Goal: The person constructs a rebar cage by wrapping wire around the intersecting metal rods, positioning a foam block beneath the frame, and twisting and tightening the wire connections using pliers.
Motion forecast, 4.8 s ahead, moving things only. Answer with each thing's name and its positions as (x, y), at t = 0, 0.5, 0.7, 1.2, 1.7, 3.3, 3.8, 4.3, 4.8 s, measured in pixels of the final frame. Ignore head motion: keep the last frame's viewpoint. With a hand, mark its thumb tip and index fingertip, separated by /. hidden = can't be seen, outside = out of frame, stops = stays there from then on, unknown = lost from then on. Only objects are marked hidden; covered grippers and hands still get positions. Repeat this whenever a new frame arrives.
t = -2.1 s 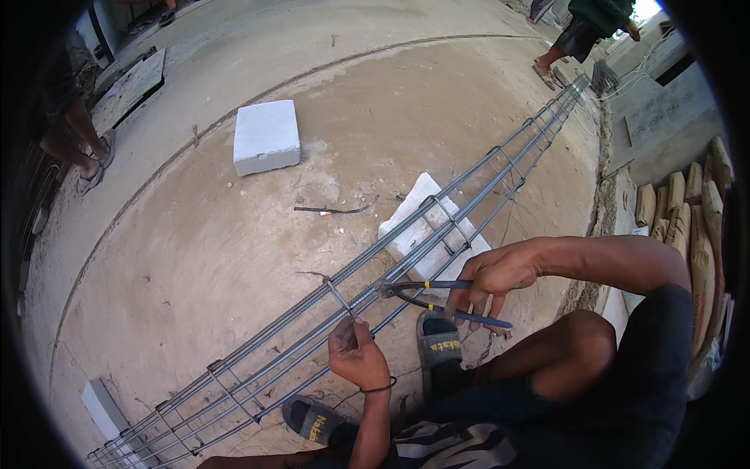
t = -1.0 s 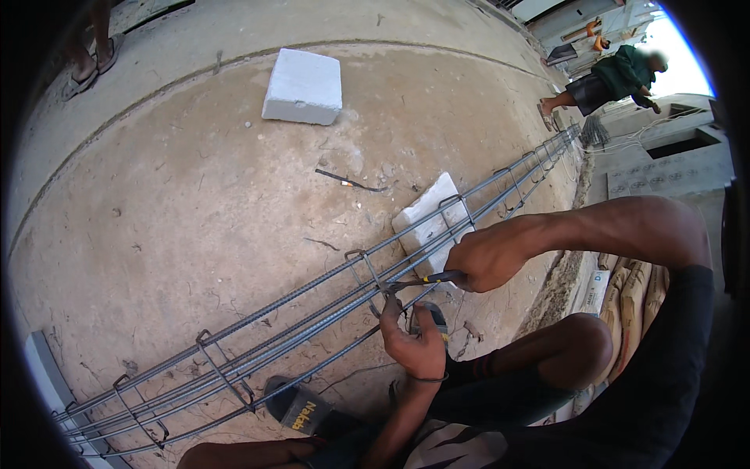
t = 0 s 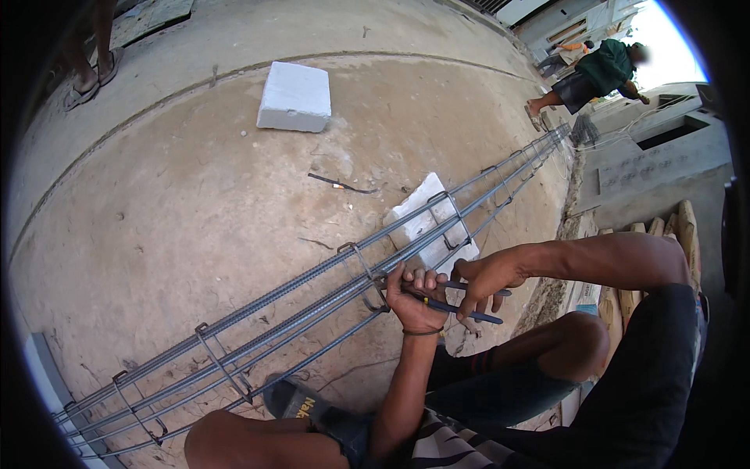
blue-handled pliers with yellow bands: (427, 292) (427, 279) (426, 271) (426, 278) (428, 281) (431, 266) (494, 239) (492, 256) (506, 258)
long thin piece of tie wire: hidden hidden hidden hidden hidden (390, 282) (358, 255) (377, 287) (364, 285)
left hand: (397, 264)/(406, 281) (413, 254)/(428, 252) (399, 244)/(413, 262) (412, 250)/(424, 250) (408, 257)/(414, 267) (444, 266)/(465, 251) (390, 277)/(389, 268) (378, 286)/(376, 289) (363, 279)/(364, 291)
right hand: (456, 316)/(461, 288) (475, 291)/(481, 280) (475, 281)/(475, 257) (474, 304)/(480, 302) (462, 298)/(459, 265) (474, 263)/(473, 254) (518, 245)/(520, 242) (504, 271)/(501, 271) (517, 282)/(511, 290)

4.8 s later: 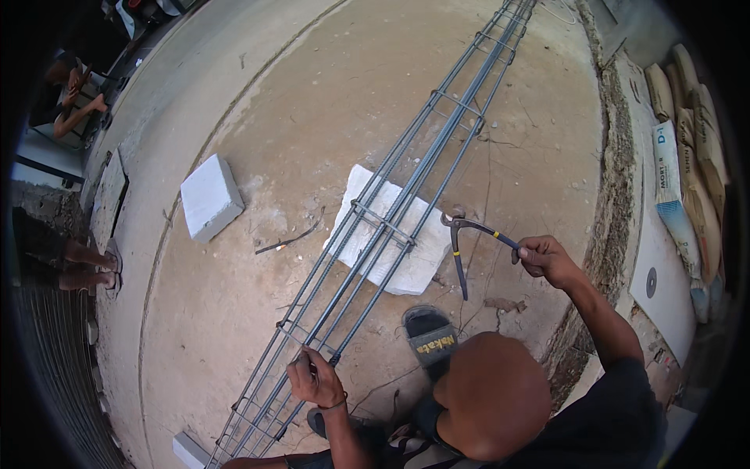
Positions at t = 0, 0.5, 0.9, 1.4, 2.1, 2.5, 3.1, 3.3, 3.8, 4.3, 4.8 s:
blue-handled pliers with yellow bands: (473, 240) (563, 206) (563, 204) (563, 204) (563, 204) (563, 204) (563, 204) (560, 210) (553, 169) hidden hidden
long thin piece of tie wire: (305, 352) (478, 219) (491, 201) (525, 188) (533, 184) (548, 213) (422, 281) (371, 312) (337, 256) (229, 419) hidden
left hand: (301, 347)/(306, 356) (289, 361)/(290, 360) (302, 358)/(297, 355) (309, 331)/(303, 326) (304, 356)/(282, 343) (331, 291)/(327, 283) (240, 260)/(256, 248) (238, 293)/(248, 284) (227, 253)/(238, 249) (84, 272)/(112, 255) unknown
right hand: (520, 251)/(518, 263) (538, 226)/(543, 216) (491, 223)/(479, 217) (528, 202)/(520, 197) (543, 198)/(540, 191) (555, 239)/(551, 229) (504, 237)/(497, 241) (563, 220)/(572, 215) (555, 170)/(557, 175) (104, 158)/(152, 103) unknown

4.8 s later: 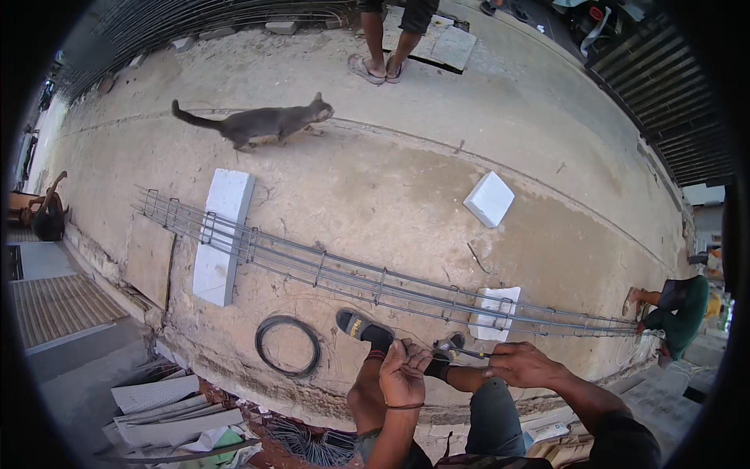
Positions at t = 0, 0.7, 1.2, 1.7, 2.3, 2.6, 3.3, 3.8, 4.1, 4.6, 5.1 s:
blue-handled pliers with yellow bands: (469, 352) (210, 240) (191, 216) (142, 146) (140, 142) (167, 152) (162, 165) stops
long thin piece of tie wire: (428, 352) (278, 376) (261, 257) (189, 192) (166, 172) (183, 162) (194, 202) (197, 214) (198, 220) (200, 228) (211, 232)
left hand: (393, 345)/(406, 341) (248, 380)/(259, 373) (234, 299)/(246, 288) (176, 242)/(186, 233) (164, 197)/(170, 191) (184, 190)/(188, 185) (195, 222)/(198, 219) (204, 231)/(210, 228) (205, 236)/(201, 234) (210, 239)/(208, 238) (210, 240)/(210, 242)
right hand: (490, 374)/(494, 368) (270, 248)/(276, 219) (244, 211)/(261, 211) (181, 144)/(194, 142) (161, 128)/(161, 128) (176, 140)/(178, 139) (192, 192)/(194, 198) (192, 200)/(194, 208) (193, 206)/(195, 208) (201, 213)/(203, 214) (213, 220)/(215, 223)

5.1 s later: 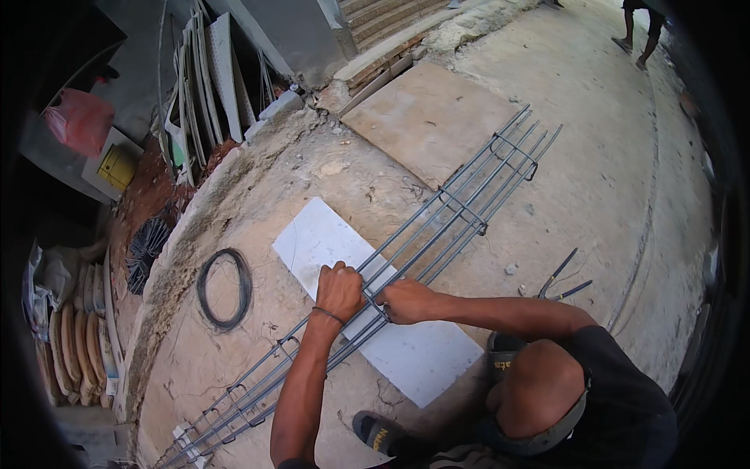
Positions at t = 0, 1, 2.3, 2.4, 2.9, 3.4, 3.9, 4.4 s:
long thin piece of tie wire: (373, 298) (350, 288) (332, 248) (308, 255) (319, 267) (332, 281) (341, 257) (349, 270)
left hand: (357, 290)/(354, 290) (376, 311)/(360, 299) (362, 300)/(349, 300) (358, 291)/(347, 291) (325, 276)/(341, 283) (356, 299)/(369, 301) (347, 267)/(351, 271) (352, 303)/(375, 294)
right hand: (394, 309)/(390, 308) (364, 287)/(362, 281) (349, 294)/(351, 287) (347, 293)/(346, 289) (373, 306)/(377, 297) (365, 294)/(366, 288) (385, 292)/(385, 287) (399, 292)/(401, 288)

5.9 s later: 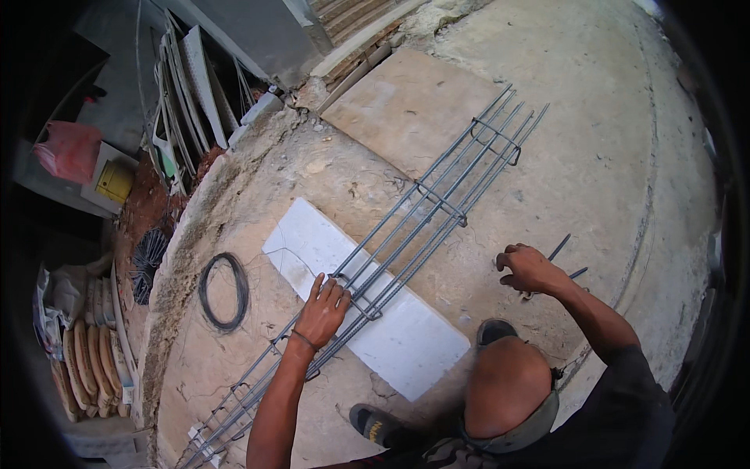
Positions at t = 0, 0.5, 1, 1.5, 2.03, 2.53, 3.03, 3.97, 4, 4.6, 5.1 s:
blue-handled pliers with yellow bands: (554, 266) (550, 275) (538, 279) (332, 306) (324, 294) (331, 291) (340, 293) (332, 322) (333, 323) (331, 300) (349, 295)
long thin piece of tie wire: (311, 272) (321, 282) (347, 307) (377, 291) (382, 292) (383, 293) (407, 316) (429, 360) (430, 364) (350, 176) (410, 184)
left hand: (339, 305)/(346, 290) (347, 301)/(341, 298) (358, 311)/(362, 316) (367, 302)/(379, 290) (377, 299)/(384, 279) (379, 300)/(385, 278) (370, 295)/(381, 269) (362, 280)/(368, 293) (363, 280)/(369, 294) (353, 263)/(365, 261) (361, 263)/(371, 270)
right hand: (507, 281)/(505, 269) (557, 275)/(548, 264) (565, 283)/(559, 280) (403, 283)/(403, 293) (367, 283)/(383, 293) (362, 284)/(381, 289) (382, 286)/(389, 277) (389, 332)/(412, 338) (390, 333)/(413, 340) (373, 267)/(374, 253) (423, 284)/(401, 250)

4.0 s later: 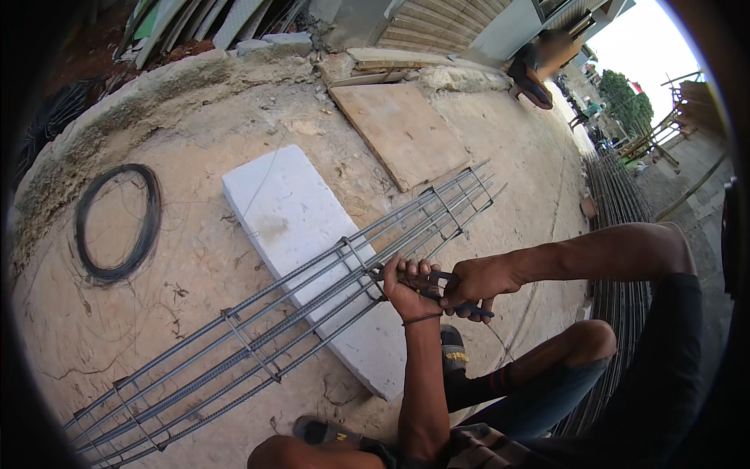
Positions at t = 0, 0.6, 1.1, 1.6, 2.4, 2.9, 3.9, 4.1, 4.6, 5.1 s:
blue-handled pliers with yellow bands: (420, 281) (406, 255) (416, 257) (422, 261) (417, 269) (421, 259) (436, 255) (459, 258) (509, 223) (487, 263)
long thin piece of tie wire: (490, 328) (465, 156) (533, 186) (528, 175) (530, 269) (526, 273) (520, 279) (505, 285) (476, 330) (457, 283)
left hand: (394, 254)/(401, 269) (372, 235)/(391, 237) (389, 236)/(402, 246) (396, 241)/(405, 263) (397, 242)/(409, 260) (402, 239)/(412, 240) (397, 269)/(405, 254) (403, 252)/(401, 246) (419, 278)/(427, 269) (420, 209)/(416, 201)
right hand: (443, 306)/(456, 315) (451, 236)/(450, 224) (486, 261)/(466, 231) (470, 281)/(481, 262) (468, 293)/(463, 288) (474, 253)/(466, 232) (467, 229)/(467, 224) (496, 229)/(494, 227) (561, 216)/(561, 219) (506, 257)/(506, 246)

